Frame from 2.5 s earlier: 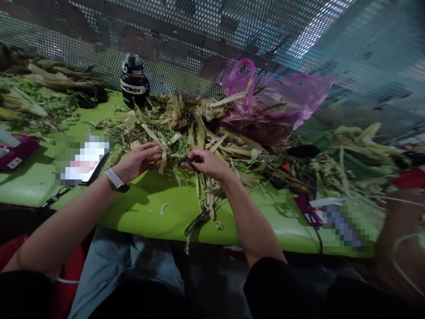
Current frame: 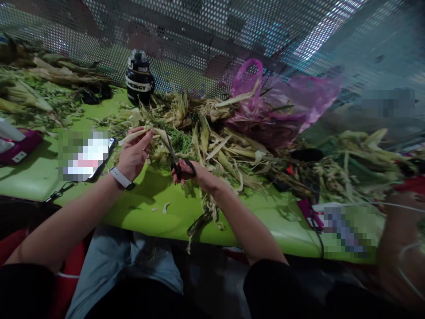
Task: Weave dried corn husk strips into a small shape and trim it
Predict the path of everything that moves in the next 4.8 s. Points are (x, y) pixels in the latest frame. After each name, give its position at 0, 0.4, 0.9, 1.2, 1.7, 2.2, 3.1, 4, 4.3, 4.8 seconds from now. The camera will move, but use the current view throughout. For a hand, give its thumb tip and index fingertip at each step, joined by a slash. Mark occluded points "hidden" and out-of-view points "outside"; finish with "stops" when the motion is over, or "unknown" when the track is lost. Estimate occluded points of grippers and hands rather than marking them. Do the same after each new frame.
black-handled scissors: (175, 161) (177, 160) (180, 158) (181, 157) (181, 156) (187, 151) (167, 168) (169, 170) (166, 171) (164, 169)
small woven corn husk piece: (150, 131) (157, 137) (159, 138) (159, 137) (156, 134) (153, 132) (165, 145) (161, 141) stops
left hand: (152, 133)/(144, 131) (161, 143)/(154, 139) (163, 144)/(154, 141) (162, 144)/(154, 139) (160, 140)/(154, 136) (159, 141)/(155, 135) (171, 153)/(163, 145) (170, 151)/(164, 146) (167, 149)/(160, 135) (168, 148)/(160, 136)
right hand: (178, 161)/(174, 175) (176, 158)/(173, 170) (179, 155)/(176, 169) (181, 155)/(177, 168) (177, 157)/(180, 168) (185, 151)/(185, 163) (164, 174)/(167, 182) (163, 176)/(173, 179) (160, 178)/(169, 182) (160, 176)/(164, 183)

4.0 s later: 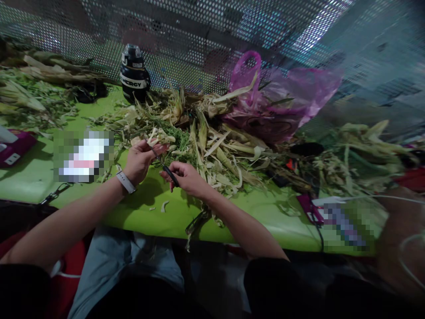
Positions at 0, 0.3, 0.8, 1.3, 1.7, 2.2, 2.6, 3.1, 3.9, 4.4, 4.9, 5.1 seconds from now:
black-handled scissors: (165, 168) (162, 170) (160, 168) (160, 168) (159, 168) (157, 170) (193, 141) (186, 156) (173, 158) stops
small woven corn husk piece: (157, 139) (158, 137) (158, 136) (160, 137) (160, 137) (160, 136) (156, 134) (156, 135) (158, 136) (146, 131) (145, 130) (138, 117)
left hand: (166, 149)/(160, 145) (163, 147)/(155, 133) (164, 146)/(155, 134) (165, 147)/(156, 135) (165, 148)/(156, 136) (164, 146)/(155, 137) (159, 143)/(156, 137) (161, 146)/(153, 143) (162, 143)/(159, 144) (147, 131)/(144, 131) (146, 129)/(145, 130) (141, 127)/(136, 122)
right hand: (158, 175)/(170, 178) (155, 177)/(165, 181) (156, 175)/(161, 182) (156, 173)/(160, 182) (154, 173)/(161, 181) (151, 180)/(161, 183) (188, 146)/(183, 155) (189, 160)/(194, 155) (173, 162)/(172, 163) (174, 165)/(168, 163) (172, 170)/(171, 170) (177, 170)/(174, 169)

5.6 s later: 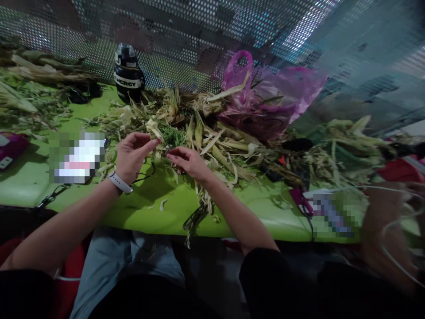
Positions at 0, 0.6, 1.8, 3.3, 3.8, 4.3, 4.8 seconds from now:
black-handled scissors: (176, 159) (180, 160) (182, 166) (176, 174) stops
small woven corn husk piece: (153, 129) (132, 119) (143, 124) (169, 150) (171, 149) (171, 150) (169, 155)
left hand: (159, 142)/(149, 141) (137, 126)/(136, 128) (146, 131)/(144, 132) (172, 165)/(162, 158) (169, 158)/(171, 147) (170, 159)/(168, 152) (169, 162)/(164, 159)
right hand: (166, 158)/(166, 159) (185, 168)/(189, 161) (184, 173)/(188, 171) (172, 152)/(173, 149) (174, 149)/(174, 145) (176, 150)/(173, 149) (176, 154)/(172, 155)

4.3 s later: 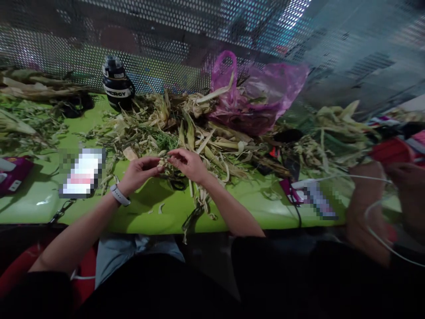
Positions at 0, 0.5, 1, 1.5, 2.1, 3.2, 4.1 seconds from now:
small woven corn husk piece: (164, 161) (163, 165) (175, 140) (165, 140) (146, 122) hidden hidden
long yellow-green corn husk: (191, 134) (191, 134) (191, 134) (191, 134) (191, 134) (191, 134) (191, 119)
left hand: (163, 170)/(162, 162) (163, 173)/(159, 170) (153, 158)/(153, 159) (157, 165)/(158, 163) (160, 205)/(173, 202) (167, 191)/(175, 187) (166, 183)/(172, 181)
right hand: (168, 161)/(167, 159) (169, 165)/(166, 165) (181, 141)/(180, 139) (172, 141)/(172, 138) (154, 124)/(151, 123) (198, 135)/(196, 135) (194, 117)/(195, 121)

